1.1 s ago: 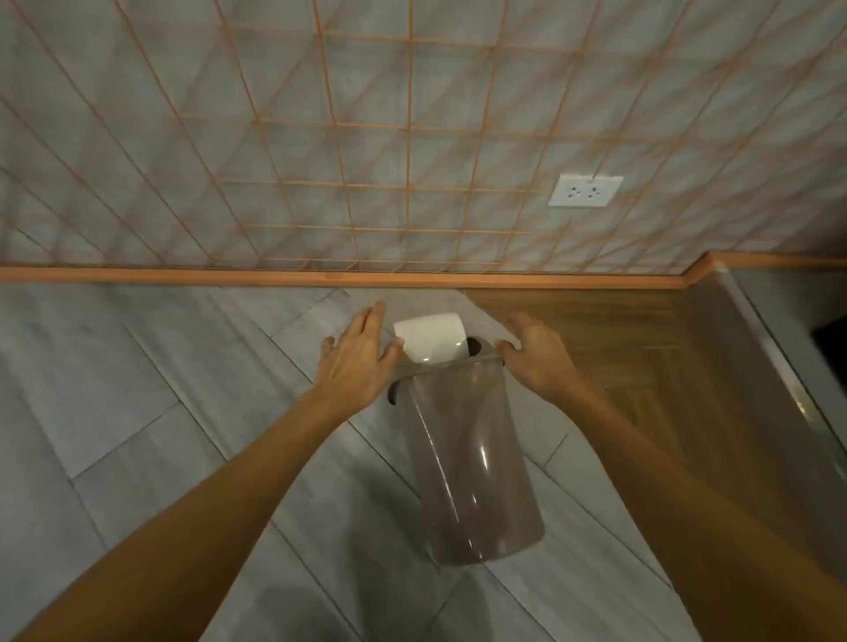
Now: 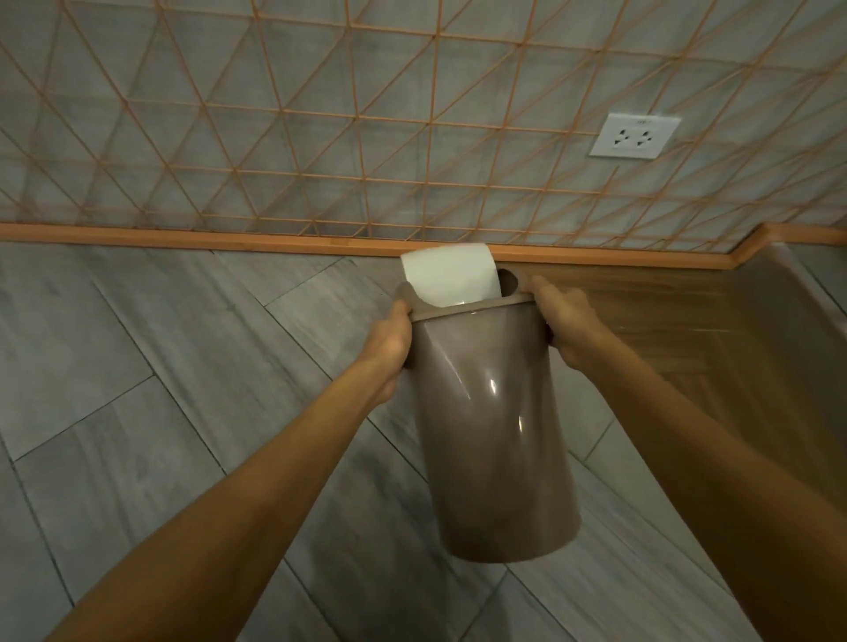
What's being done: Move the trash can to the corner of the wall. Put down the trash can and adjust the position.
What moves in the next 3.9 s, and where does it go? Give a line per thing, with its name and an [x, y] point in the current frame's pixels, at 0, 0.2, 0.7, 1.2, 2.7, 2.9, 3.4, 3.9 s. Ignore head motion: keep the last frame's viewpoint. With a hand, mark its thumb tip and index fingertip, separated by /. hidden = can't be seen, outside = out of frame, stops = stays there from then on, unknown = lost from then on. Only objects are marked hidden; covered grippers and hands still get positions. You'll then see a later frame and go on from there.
taupe trash can with white swing lid: [487, 408] [474, 359] [469, 308] [481, 349] [453, 258] [449, 236] [450, 219] [452, 203]
left hand: [405, 306]/[428, 323] [396, 266]/[423, 284] [379, 295]/[384, 261] [383, 370]/[388, 313] [441, 287]/[394, 207] [435, 261]/[396, 191] [450, 236]/[390, 177] [432, 232]/[366, 174]
right hand: [519, 281]/[521, 299] [545, 256]/[535, 268] [565, 305]/[556, 285] [581, 384]/[580, 347] [486, 289]/[516, 221] [484, 263]/[507, 210] [496, 235]/[509, 205] [500, 230]/[527, 199]

